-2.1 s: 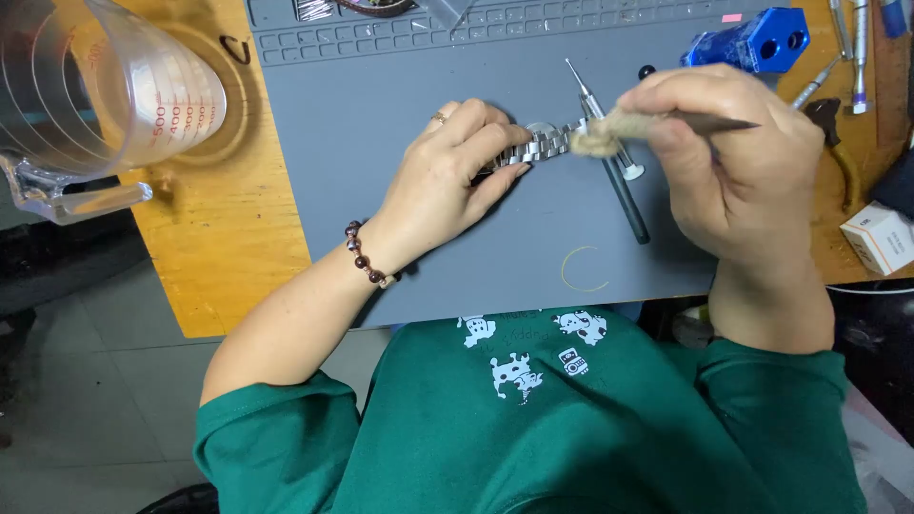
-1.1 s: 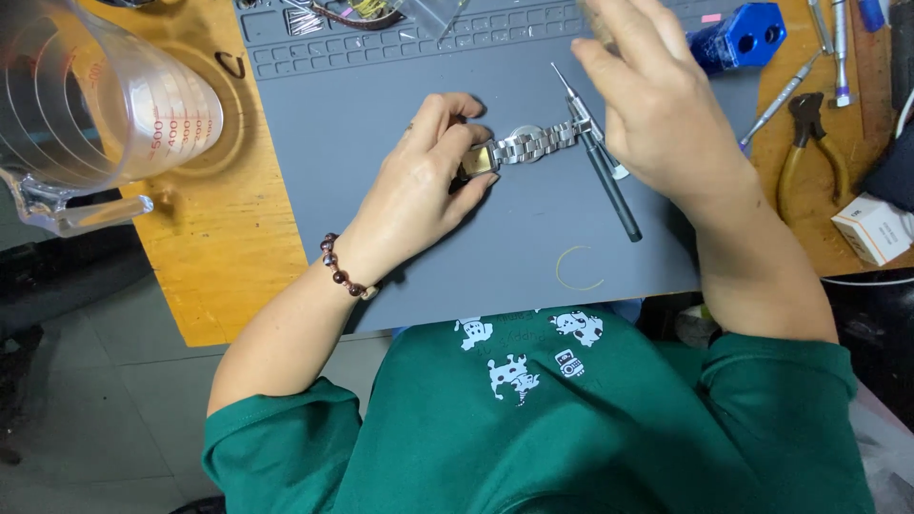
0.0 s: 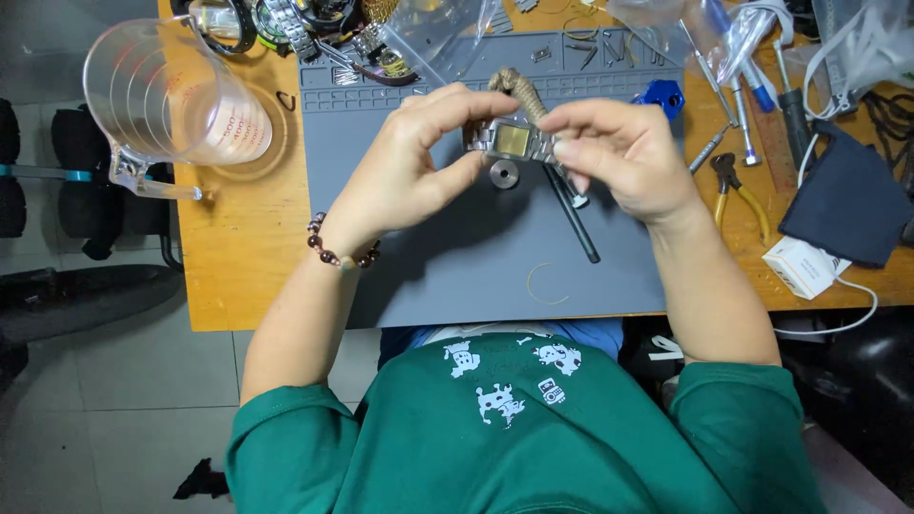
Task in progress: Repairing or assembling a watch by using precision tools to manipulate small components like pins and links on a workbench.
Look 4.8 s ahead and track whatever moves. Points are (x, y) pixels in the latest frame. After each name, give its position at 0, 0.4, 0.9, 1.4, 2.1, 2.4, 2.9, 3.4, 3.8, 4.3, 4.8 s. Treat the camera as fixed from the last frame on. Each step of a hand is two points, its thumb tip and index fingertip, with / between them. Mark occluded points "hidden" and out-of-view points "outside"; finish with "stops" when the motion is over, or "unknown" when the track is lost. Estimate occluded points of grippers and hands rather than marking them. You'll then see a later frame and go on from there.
steel bracelet watch with gold dial: (511, 140) (518, 128) (447, 139) (464, 146) (477, 138) (519, 155) (519, 148) (516, 139) (529, 155) (513, 152) (503, 161)
left hand: (484, 154)/(515, 108) (486, 124)/(509, 128) (425, 84)/(431, 100) (445, 98)/(463, 108) (455, 103)/(478, 112) (494, 133)/(512, 144) (522, 165)/(529, 128) (503, 153)/(516, 123) (487, 162)/(498, 174) (498, 153)/(493, 150) (485, 154)/(502, 157)
right hand: (557, 150)/(542, 127) (526, 151)/(516, 139) (576, 122)/(547, 122) (492, 199)/(486, 186) (504, 171)/(495, 160) (540, 155)/(531, 151) (537, 154)/(537, 141) (560, 141)/(550, 125) (578, 138)/(578, 116) (536, 159)/(530, 139) (544, 164)/(520, 146)

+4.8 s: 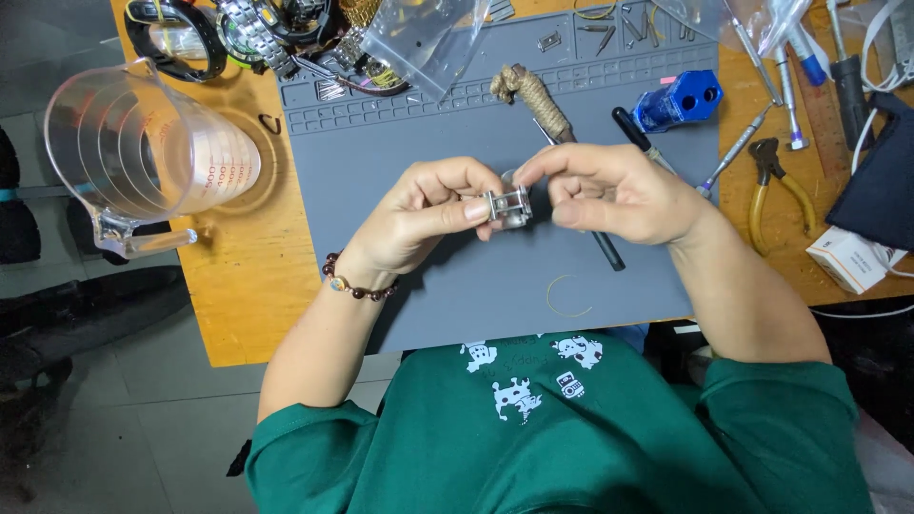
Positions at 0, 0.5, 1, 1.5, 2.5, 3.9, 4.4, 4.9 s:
steel bracelet watch with gold dial: (510, 207) (513, 198) (504, 208) (519, 186) (511, 196) (477, 163) (467, 150) (466, 164)
left hand: (488, 207)/(508, 203) (502, 204)/(508, 201) (522, 221)/(522, 208) (526, 193)/(525, 188) (503, 200)/(497, 114) (479, 167)/(496, 145) (465, 142)/(486, 134) (459, 160)/(491, 134)
right hand: (556, 206)/(527, 184) (551, 198)/(539, 200) (528, 208)/(525, 210) (543, 180)/(534, 192) (520, 187)/(507, 167) unknown

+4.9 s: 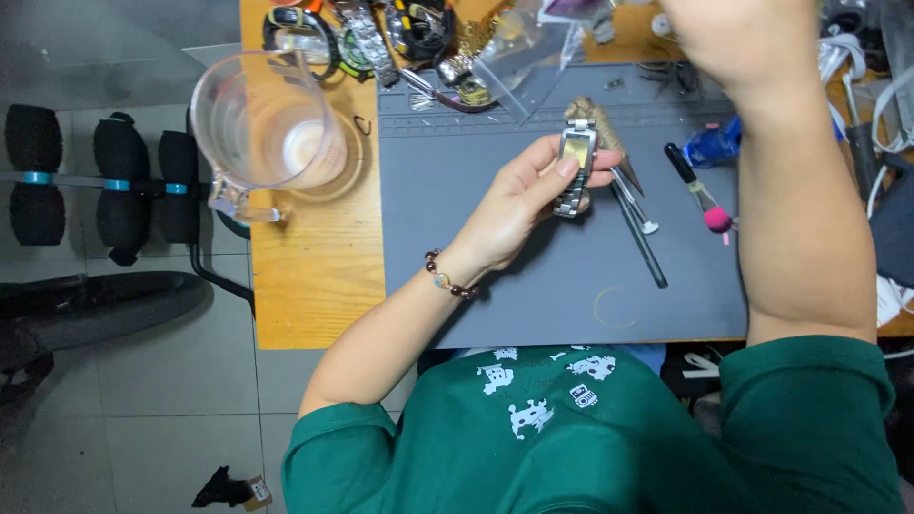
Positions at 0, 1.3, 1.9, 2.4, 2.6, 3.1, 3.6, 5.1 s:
steel bracelet watch with gold dial: (574, 166) (602, 198) (599, 193) (597, 196) (595, 195) (594, 195) (592, 175) (608, 186)
white and purple glue tube: (574, 9) (630, 182) (624, 180) (627, 180) (624, 178) (621, 178) (579, 143) (590, 149)
white glue cap with pin: hidden (656, 152) (656, 141) (694, 119) (679, 134) (654, 142) (655, 148) (640, 165)
left hand: (575, 159)/(597, 144) (605, 188)/(624, 184) (600, 183)/(620, 182) (598, 186)/(615, 187) (596, 184)/(614, 184) (594, 183)/(612, 182) (589, 178)/(601, 185) (603, 200)/(617, 163)
right hand: (675, 18)/(710, 31) (658, 138)/(665, 142) (644, 148)/(647, 148) (682, 120)/(668, 122) (687, 116)/(667, 127) (662, 120)/(647, 130) (669, 132)/(646, 140) (639, 166)/(628, 159)

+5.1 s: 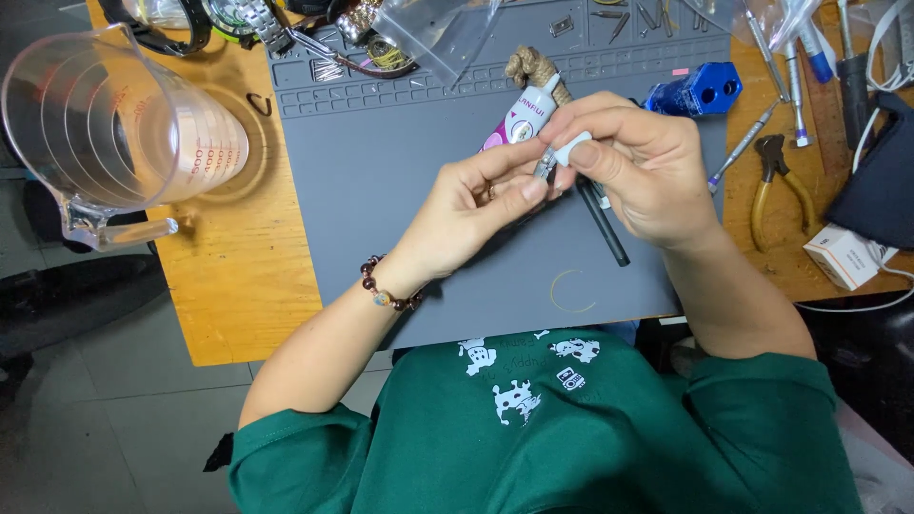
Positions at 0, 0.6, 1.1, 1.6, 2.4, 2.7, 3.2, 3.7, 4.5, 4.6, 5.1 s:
steel bracelet watch with gold dial: (540, 171) (517, 166) (505, 173) (504, 173) (506, 169) (508, 167) (511, 163) (514, 160) (516, 157) (511, 156) (502, 175)
white glue cap with pin: (573, 148) (552, 158) (538, 157) (535, 157) (544, 147) (547, 141) (554, 135) (559, 131) (572, 121) (565, 136) (531, 157)
left hand: (534, 191)/(550, 141) (529, 179)/(531, 139) (528, 177)/(531, 140) (526, 177)/(529, 141) (526, 178)/(526, 142) (526, 177)/(525, 140) (524, 177)/(524, 140) (524, 175)/(526, 140) (523, 172)/(525, 137) (522, 170)/(526, 141) (521, 177)/(526, 144)
right hand: (571, 150)/(558, 141) (549, 159)/(540, 151) (536, 161)/(528, 142) (533, 158)/(527, 141) (539, 147)/(539, 132) (542, 141)/(541, 128) (548, 135)/(546, 123) (553, 131)/(554, 124) (569, 121)/(566, 122) (560, 134)/(557, 129) (530, 156)/(522, 149)

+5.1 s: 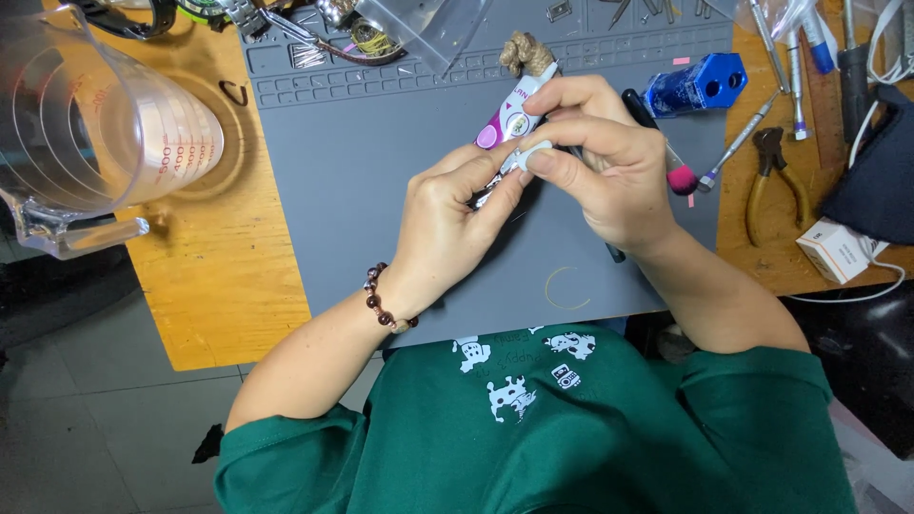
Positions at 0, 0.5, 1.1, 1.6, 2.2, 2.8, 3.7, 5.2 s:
steel bracelet watch with gold dial: (501, 173) (502, 174) (500, 174) (501, 168) (513, 159) (516, 155) (493, 137) (508, 143)
white and purple glue tube: (511, 116) (512, 115) (512, 115) (511, 115) (511, 115) (515, 114) (517, 128) (520, 99)
white glue cap with pin: (533, 154) (531, 152) (527, 155) (536, 147) (556, 129) (567, 119) (590, 51) (571, 136)
left hand: (521, 176)/(527, 139) (522, 175)/(529, 137) (520, 176)/(529, 145) (523, 176)/(528, 143) (523, 176)/(527, 141) (523, 171)/(528, 138) (492, 121)/(503, 115) (503, 158)/(511, 107)
right hand: (532, 154)/(523, 146) (529, 152)/(519, 142) (526, 153)/(520, 141) (531, 144)/(526, 133) (546, 125)/(541, 114) (552, 116)/(554, 110) (599, 34)/(588, 43) (569, 134)/(558, 133)

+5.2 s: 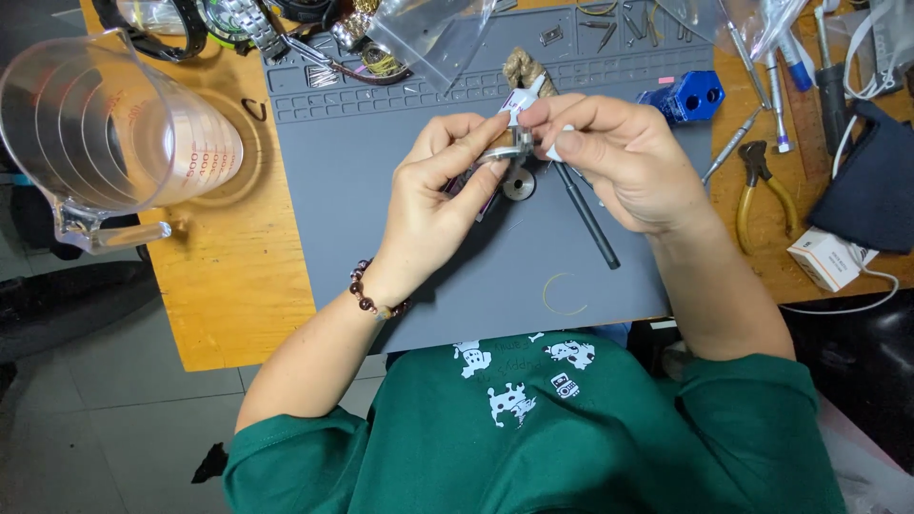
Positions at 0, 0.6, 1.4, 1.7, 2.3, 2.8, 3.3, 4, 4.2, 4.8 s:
steel bracelet watch with gold dial: (501, 151) (498, 177) (515, 182) (514, 180) (507, 169) (508, 170) (515, 179) (520, 184) (520, 186) (501, 168)
white and purple glue tube: (511, 111) (513, 122) (504, 126) (501, 126) (494, 118) (495, 120) (499, 123) (500, 123) (500, 125) (509, 118)
white glue cap with pin: (558, 144) (604, 138) (568, 169) (556, 162) (548, 154) (551, 152) (554, 143) (562, 131) (563, 130) (572, 73)
left hand: (497, 165)/(503, 119) (499, 160)/(523, 154) (508, 171)/(543, 164) (506, 166)/(544, 162) (493, 157)/(533, 144) (495, 160)/(535, 146) (505, 166)/(542, 167) (514, 172)/(549, 181) (514, 173)/(548, 177) (493, 147)/(517, 149)
right hand: (556, 143)/(547, 142) (619, 134)/(596, 132) (558, 174)/(565, 164) (539, 169)/(550, 163) (534, 157)/(541, 154) (537, 154)/(544, 152) (538, 147)/(550, 146) (549, 132)/(562, 134) (549, 131)/(564, 135) (573, 55)/(570, 61)

